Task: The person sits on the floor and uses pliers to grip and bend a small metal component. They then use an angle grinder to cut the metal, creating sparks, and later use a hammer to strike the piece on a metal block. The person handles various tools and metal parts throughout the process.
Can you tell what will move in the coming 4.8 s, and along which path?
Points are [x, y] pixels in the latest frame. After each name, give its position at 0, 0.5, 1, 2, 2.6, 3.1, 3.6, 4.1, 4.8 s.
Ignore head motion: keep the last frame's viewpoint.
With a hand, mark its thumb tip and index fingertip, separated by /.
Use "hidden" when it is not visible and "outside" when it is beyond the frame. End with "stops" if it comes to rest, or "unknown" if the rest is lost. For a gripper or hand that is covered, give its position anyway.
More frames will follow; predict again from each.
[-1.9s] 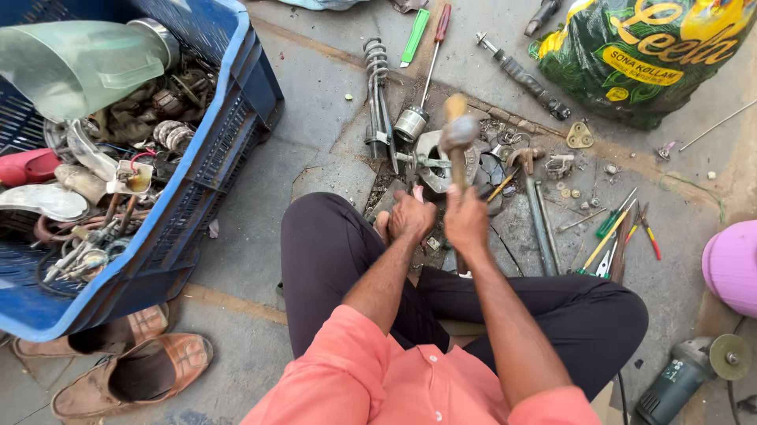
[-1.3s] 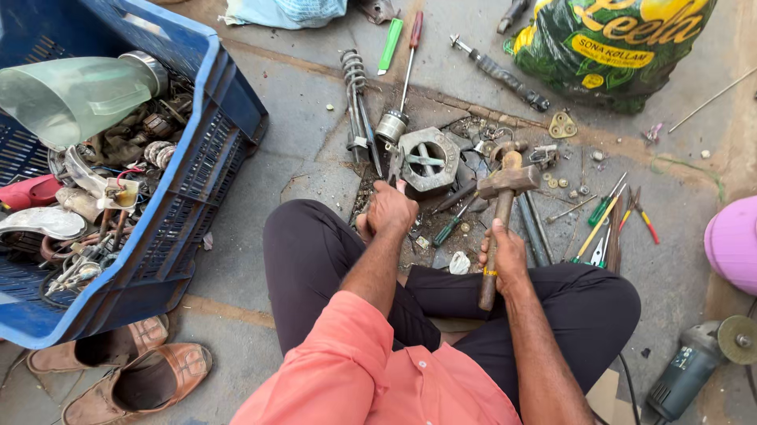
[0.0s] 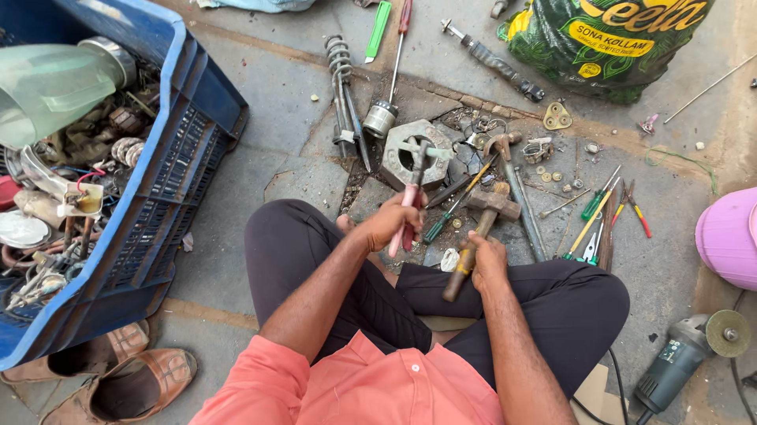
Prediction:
pink-handled pliers: [412, 195] [431, 218] [425, 216] [428, 219] [434, 228] [435, 230] [432, 225] [434, 225] [434, 231]
bent grey-green metal strip: [426, 150] [463, 183] [466, 191] [464, 196] [468, 209] [453, 193] [511, 213] [494, 238] [504, 255]
left hand: [418, 222]/[424, 203] [433, 244]/[445, 228] [433, 233]/[442, 220] [433, 242]/[436, 225] [434, 250]/[426, 232] [439, 246]/[420, 229] [432, 246]/[421, 229] [429, 248]/[421, 231] [428, 251]/[422, 234]
right hand: [474, 230]/[474, 231] [497, 185]/[469, 183] [506, 173]/[483, 180] [503, 171]/[479, 186] [478, 177]/[454, 190] [465, 182]/[460, 207] [540, 182]/[493, 187] [535, 207]/[486, 203] [564, 238]/[505, 261]

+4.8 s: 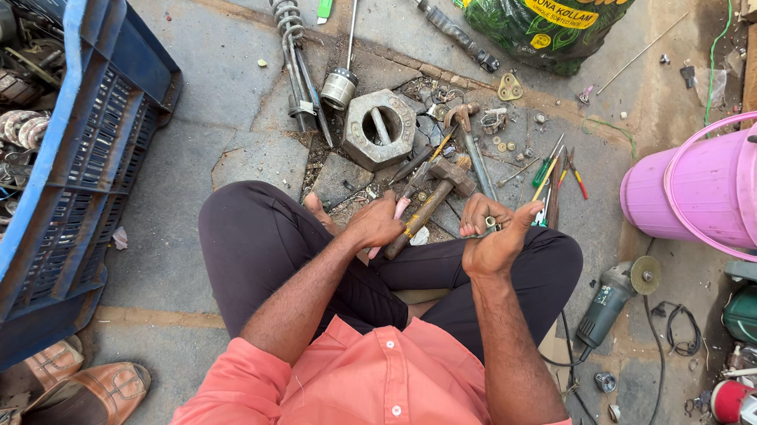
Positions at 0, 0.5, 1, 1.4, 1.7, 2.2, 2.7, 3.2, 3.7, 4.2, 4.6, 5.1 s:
small sledgehammer with wooden handle: [433, 201] [433, 201] [433, 201] [433, 201] [433, 201] [433, 201] [433, 201] [431, 215] [460, 209] [506, 187] [502, 189] [498, 186]
pink-handled pliers: [402, 205] [399, 210] [391, 201] [385, 208] [384, 207] [370, 191] [343, 198] [385, 216] [388, 214] [428, 204] [440, 200] [432, 206]
bent grey-green metal strip: [486, 229] [612, 280] outside hidden hidden hidden hidden hidden hidden hidden hidden hidden
left hand: [397, 226]/[389, 209] [395, 231]/[385, 212] [408, 225]/[406, 211] [406, 234]/[405, 218] [406, 232]/[405, 216] [391, 211]/[395, 192] [364, 214]/[358, 194] [396, 231]/[382, 210] [403, 232]/[389, 209] [444, 223]/[431, 193] [441, 226]/[443, 193] [403, 197]/[411, 172]
right hand: [547, 210]/[485, 235] [704, 286]/[626, 282] outside outside outside [644, 334]/[654, 334] [464, 222]/[471, 220] [430, 220]/[433, 207] [456, 204]/[457, 201] [493, 186]/[499, 182] [481, 193]/[493, 183] [476, 193]/[490, 181]

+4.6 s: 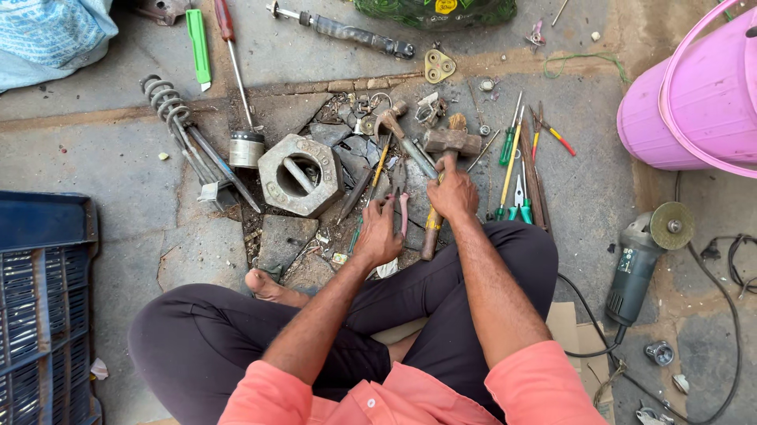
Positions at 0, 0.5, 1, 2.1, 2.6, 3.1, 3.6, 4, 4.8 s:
small round metal cap: [485, 130] [485, 130] [506, 97] [424, 131] [376, 167] [339, 182] [324, 177] [331, 179] [331, 179]
left hand: [397, 234]/[389, 198] [312, 247]/[313, 216] [279, 226]/[274, 203] [279, 222]/[274, 202] [267, 224]/[263, 204] [260, 225]/[254, 205] [256, 219]/[250, 200] [264, 214]/[258, 195] [358, 245]/[339, 244]
right hand: [431, 182]/[440, 166] [427, 183]/[440, 163] [506, 106]/[507, 91] [435, 135]/[426, 113] [380, 185]/[371, 151] [341, 198]/[326, 165] [317, 189]/[314, 163] [345, 192]/[348, 163] [444, 172]/[458, 168]

